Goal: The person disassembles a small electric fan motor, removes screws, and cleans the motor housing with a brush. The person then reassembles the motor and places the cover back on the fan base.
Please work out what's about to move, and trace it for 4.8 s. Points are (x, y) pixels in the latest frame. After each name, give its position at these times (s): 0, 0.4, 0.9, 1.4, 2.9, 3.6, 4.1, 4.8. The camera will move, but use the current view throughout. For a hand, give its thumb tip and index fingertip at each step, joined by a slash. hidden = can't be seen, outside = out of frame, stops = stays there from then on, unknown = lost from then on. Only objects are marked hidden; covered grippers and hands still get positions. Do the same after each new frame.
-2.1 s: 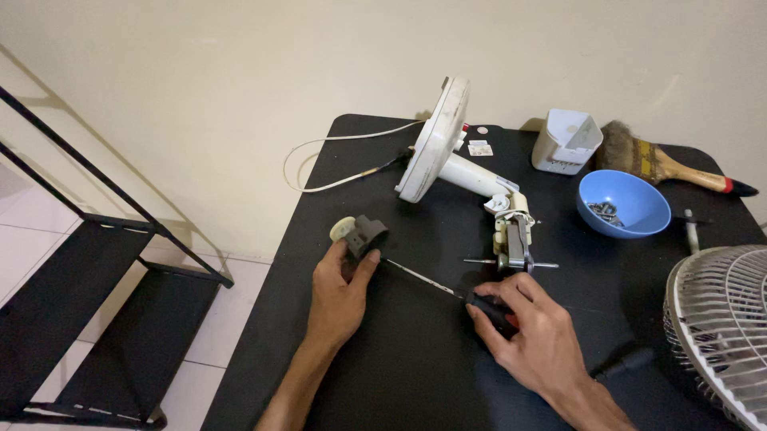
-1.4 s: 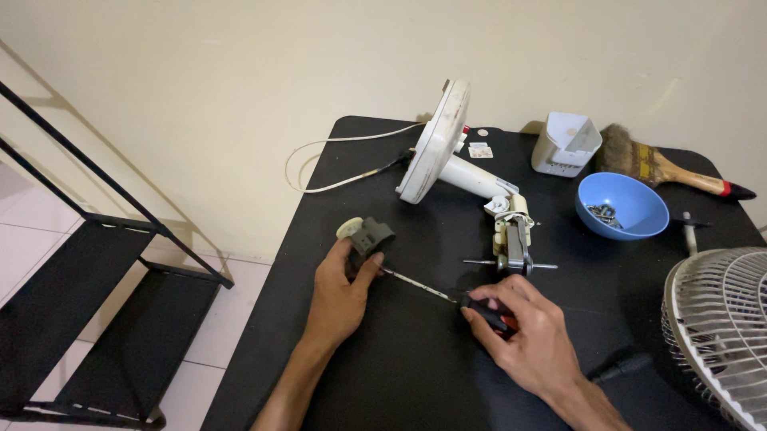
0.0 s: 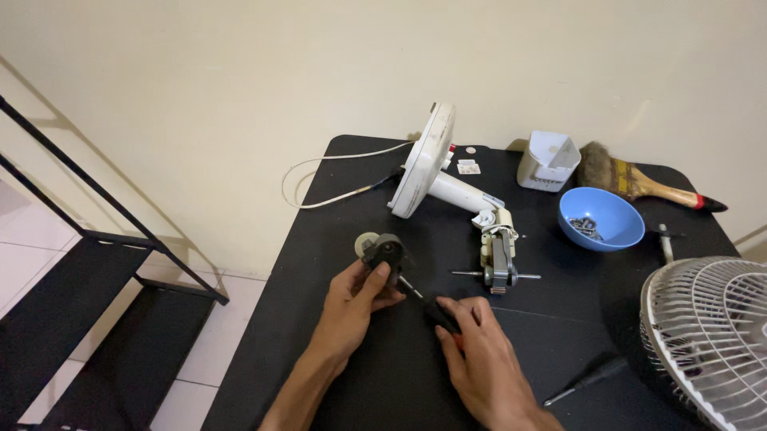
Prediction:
dark grey gearbox housing with white gear: (382, 253) (398, 259) (435, 261) (480, 235) (553, 204) stops
screwdriver with red and black handle: (429, 306) (429, 320) (427, 327) (427, 327) (435, 291) (445, 291) stops
left hand: (386, 264)/(399, 273) (399, 270)/(413, 282) (417, 278)/(419, 263) (493, 375)/(442, 313) (423, 304)/(414, 286) (428, 310)/(419, 290) stops
right hand: (440, 335)/(438, 298) (430, 338)/(442, 299) (444, 290)/(436, 252) (481, 258)/(483, 215) (542, 224)/(568, 194) stops

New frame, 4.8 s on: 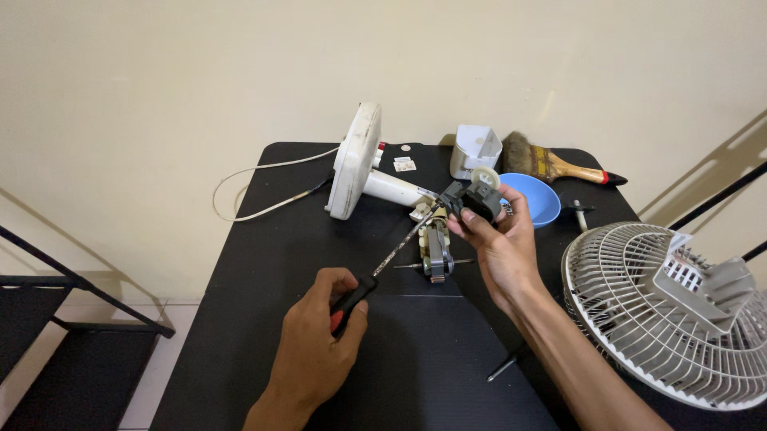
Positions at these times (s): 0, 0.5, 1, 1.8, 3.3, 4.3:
dark grey gearbox housing with white gear: (476, 196) (473, 197) (468, 204) (467, 199) (426, 194) (427, 200)
screwdriver with red and black handle: (370, 280) (368, 277) (366, 283) (353, 283) (312, 276) (311, 274)
left hand: (367, 304)/(357, 287) (364, 300)/(351, 275) (363, 303)/(352, 291) (356, 292)/(348, 293) (314, 286)/(306, 290) (308, 274)/(304, 293)
right hand: (466, 214)/(487, 185) (462, 218)/(484, 187) (460, 222)/(482, 194) (456, 220)/(480, 191) (420, 216)/(439, 187) (418, 223)/(436, 191)

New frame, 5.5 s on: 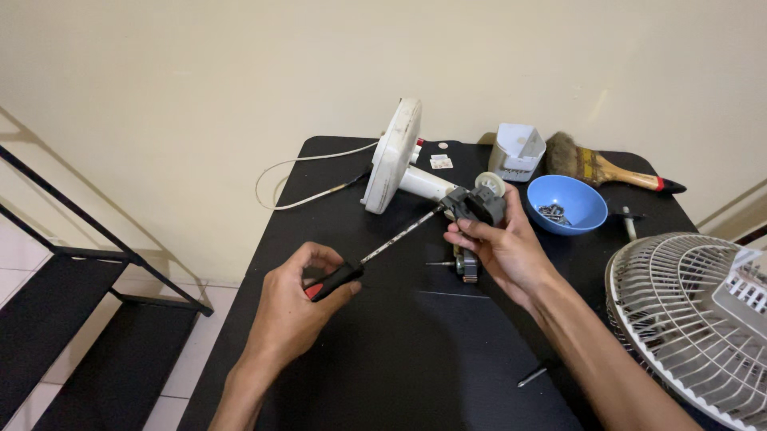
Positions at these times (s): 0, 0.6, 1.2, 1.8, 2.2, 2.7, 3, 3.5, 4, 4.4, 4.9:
left hand: (358, 285)/(340, 267) (362, 280)/(348, 263) (368, 284)/(347, 260) (377, 291)/(348, 260) (345, 272)/(342, 290) (343, 275)/(339, 297) (379, 296)/(350, 262) (376, 288)/(354, 265) (353, 275)/(354, 289) (360, 290)/(349, 294) (364, 291)/(350, 288)

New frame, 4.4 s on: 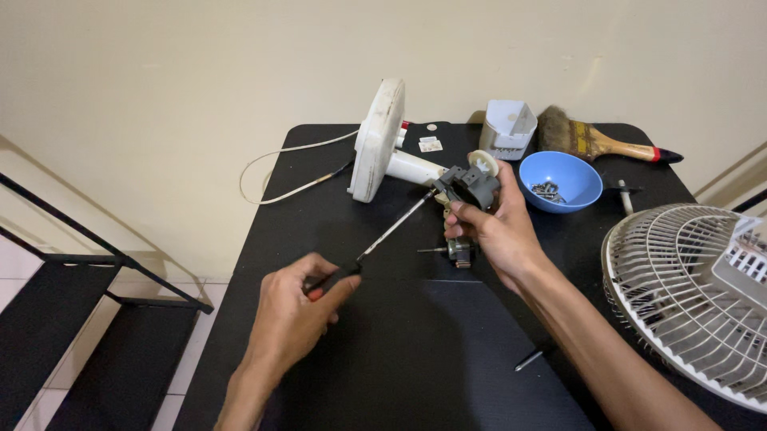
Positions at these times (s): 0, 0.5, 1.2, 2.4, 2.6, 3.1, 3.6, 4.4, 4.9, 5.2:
dark grey gearbox housing with white gear: (470, 182) (469, 183) (476, 176) (410, 234) (400, 243) (393, 252) (412, 237) (411, 255) (509, 274) (549, 264)
screwdriver with red and black handle: (357, 261) (357, 263) (377, 286) (384, 308) stops
left hand: (351, 283)/(341, 286) (355, 283)/(341, 281) (373, 301)/(358, 313) (380, 266)/(374, 264) (375, 270)/(369, 270) (361, 266)/(371, 276) (341, 261)/(342, 259) (345, 277)/(337, 271) (382, 272)/(380, 267) (493, 224)/(487, 221)
right hand: (456, 205)/(469, 161) (454, 204)/(466, 162) (461, 198)/(474, 153) (404, 265)/(396, 216) (395, 274)/(385, 223) (386, 280)/(381, 226) (400, 262)/(404, 216) (401, 280)/(406, 237) (500, 302)/(499, 250) (537, 290)/(545, 241)

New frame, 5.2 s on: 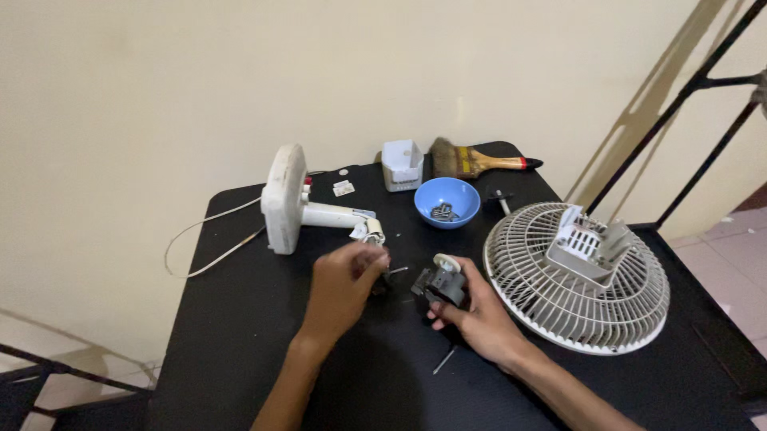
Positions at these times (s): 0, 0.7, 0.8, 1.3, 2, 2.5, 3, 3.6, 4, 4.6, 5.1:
dark grey gearbox housing with white gear: (441, 283) (450, 283) (449, 284) (449, 278) (430, 290) (426, 294) (433, 288) (430, 294) (432, 293) (415, 310) (414, 316)
grey metal bearing bracket: hidden hidden hidden hidden (410, 304) (387, 302) (370, 301) (390, 306) (407, 309) (409, 307) (418, 309)
left hand: (384, 259)/(381, 257) (451, 211)/(444, 204) (447, 212)/(441, 205) (415, 231)/(410, 226) (396, 298)/(394, 290) (371, 290)/(376, 282) (359, 282)/(381, 275) (380, 288)/(394, 282) (395, 296)/(394, 286) (397, 299)/(390, 291) (406, 300)/(391, 280)
right hand: (436, 307)/(436, 263) (439, 306)/(445, 263) (441, 306)/(445, 263) (439, 298)/(444, 260) (435, 289)/(407, 295) (444, 278)/(401, 307) (452, 261)/(401, 295) (447, 274)/(429, 299) (432, 279)/(417, 300) (422, 293)/(399, 321) (425, 299)/(398, 334)

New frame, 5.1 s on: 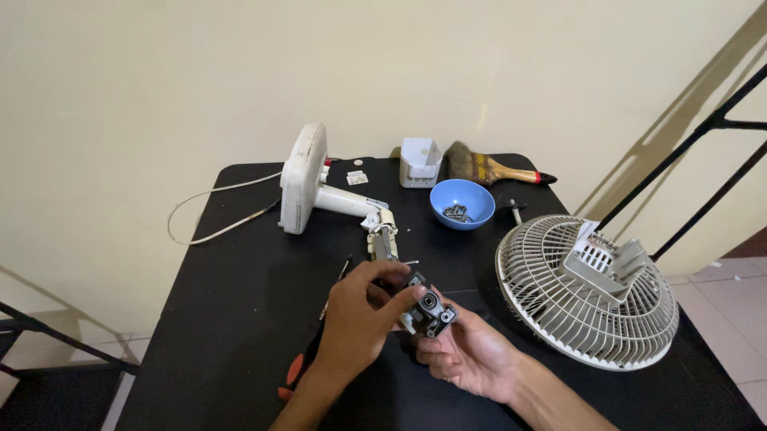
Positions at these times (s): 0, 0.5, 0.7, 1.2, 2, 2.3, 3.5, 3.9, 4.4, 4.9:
dark grey gearbox housing with white gear: (425, 309) (419, 302) (419, 293) (436, 291) (445, 258) (439, 247) (461, 222) (523, 179) (572, 167) (555, 193)
grey metal bearing bracket: (430, 303) (421, 298) (421, 288) (436, 287) (441, 256) (445, 240) (471, 239) hidden hidden hidden
left hand: (422, 291)/(406, 271) (407, 292)/(405, 272) (408, 288)/(406, 272) (431, 298)/(427, 274) (351, 257)/(361, 260) (352, 259)/(361, 260) (462, 246)/(448, 188) (524, 202)/(522, 143) (573, 195)/(551, 133) (519, 201)/(521, 196)
right hand: (436, 294)/(406, 326) (450, 265)/(422, 292) (430, 298)/(424, 269) (440, 302)/(442, 287) (453, 265)/(459, 252) (450, 247)/(457, 245) (486, 249)/(482, 219) (551, 205)/(542, 149) (586, 190)/(588, 130) (568, 210)/(563, 174)

